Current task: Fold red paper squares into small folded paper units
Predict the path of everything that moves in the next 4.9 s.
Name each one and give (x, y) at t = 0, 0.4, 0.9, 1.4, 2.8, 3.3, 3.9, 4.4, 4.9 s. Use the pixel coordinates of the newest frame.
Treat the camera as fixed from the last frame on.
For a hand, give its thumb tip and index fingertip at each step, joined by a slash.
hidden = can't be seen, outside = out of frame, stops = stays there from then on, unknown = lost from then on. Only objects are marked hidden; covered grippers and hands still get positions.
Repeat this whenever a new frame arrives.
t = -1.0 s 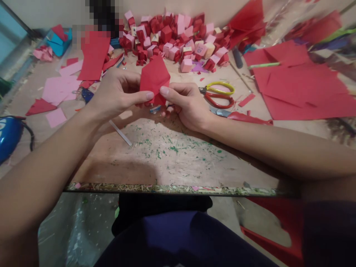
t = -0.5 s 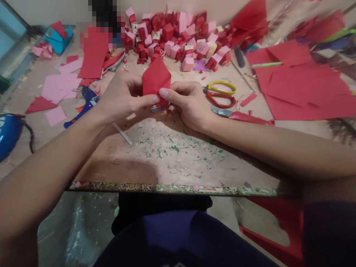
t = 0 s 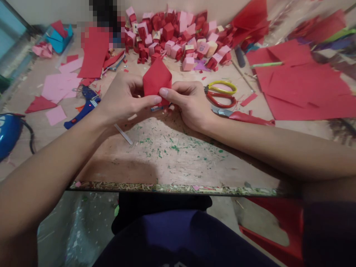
folded red paper piece: (157, 82) (157, 81) (149, 72) (150, 73) (156, 86) (158, 88) (157, 93) (156, 96) (156, 99)
left hand: (167, 100)/(156, 99) (167, 93)/(155, 96) (156, 82)/(148, 88) (160, 84)/(151, 88) (164, 98)/(158, 97) (167, 97)/(160, 95) (163, 84)/(152, 79) (164, 85)/(153, 84) (160, 80)/(151, 85)
right hand: (155, 84)/(164, 101) (156, 85)/(163, 100) (158, 88)/(162, 100) (157, 89)/(163, 102) (162, 83)/(164, 93) (163, 81)/(166, 88) (161, 86)/(162, 84) (160, 90)/(162, 86) (160, 91)/(162, 87)

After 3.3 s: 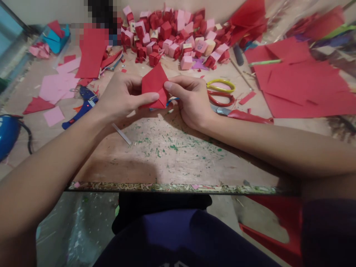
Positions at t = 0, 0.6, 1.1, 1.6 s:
folded red paper piece: (155, 87) (155, 93) (154, 95) (154, 98)
left hand: (164, 96)/(158, 94) (160, 84)/(150, 78) (162, 85)/(150, 83) (157, 79)/(149, 85)
right hand: (161, 80)/(163, 88) (159, 85)/(160, 84) (158, 89)/(160, 85) (157, 90)/(160, 86)

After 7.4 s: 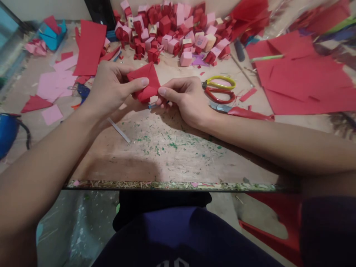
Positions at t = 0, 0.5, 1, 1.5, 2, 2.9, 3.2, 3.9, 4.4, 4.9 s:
folded red paper piece: (145, 82) (152, 80) (153, 76) (154, 76) (154, 81) (154, 89) (152, 91) (148, 97) (148, 93) (147, 93)
right hand: (152, 88)/(158, 98) (153, 83)/(158, 92) (158, 80)/(158, 93) (157, 83)/(159, 96) (154, 86)/(153, 96) (157, 89)/(155, 94) (157, 90)/(157, 97) (155, 88)/(148, 94) (150, 88)/(148, 92) (149, 92)/(148, 93)

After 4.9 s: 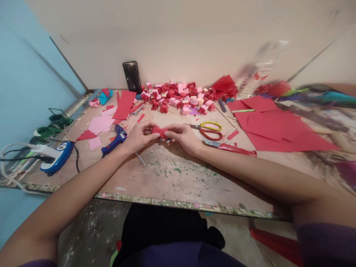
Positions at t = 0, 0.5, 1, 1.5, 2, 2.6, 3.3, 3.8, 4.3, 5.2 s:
left hand: (162, 136)/(159, 130) (162, 131)/(157, 137) (162, 132)/(160, 137) (161, 132)/(156, 138) (162, 137)/(159, 139) (161, 136)/(158, 139) (160, 135)/(158, 140) (161, 134)/(157, 141) (165, 140)/(163, 133) (158, 133)/(161, 133)
right hand: (161, 133)/(160, 133) (160, 134)/(160, 136) (160, 136)/(162, 141) (158, 139)/(159, 147) (159, 140)/(160, 148) (156, 143)/(166, 153) (158, 141)/(162, 151) (159, 140)/(163, 148) (160, 133)/(163, 144) (161, 134)/(160, 136)

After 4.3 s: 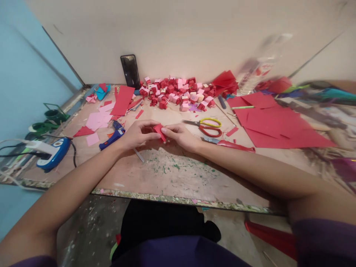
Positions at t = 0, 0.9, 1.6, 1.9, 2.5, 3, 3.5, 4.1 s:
left hand: (164, 136)/(162, 129) (157, 129)/(160, 129) (157, 130)/(157, 130) (161, 132)/(157, 127) (158, 133)/(157, 131) (163, 132)/(159, 129) (161, 130)/(158, 134) (161, 130)/(156, 137)
right hand: (159, 129)/(162, 140) (160, 130)/(159, 132) (161, 131)/(160, 131) (161, 131)/(161, 133) (162, 128)/(158, 131) (160, 129)/(160, 129) (159, 131)/(160, 131) (158, 130)/(159, 136)

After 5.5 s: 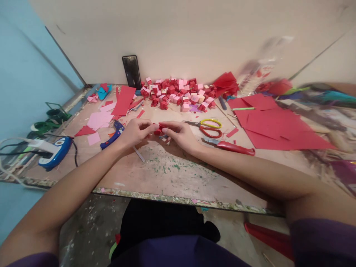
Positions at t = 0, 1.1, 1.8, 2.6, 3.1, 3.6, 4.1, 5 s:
left hand: (162, 127)/(154, 136) (210, 210)/(227, 210) (162, 134)/(158, 137) (161, 130)/(154, 136) stops
right hand: (161, 130)/(156, 126) (164, 128)/(163, 129) (163, 128)/(164, 132) (162, 131)/(163, 133) stops

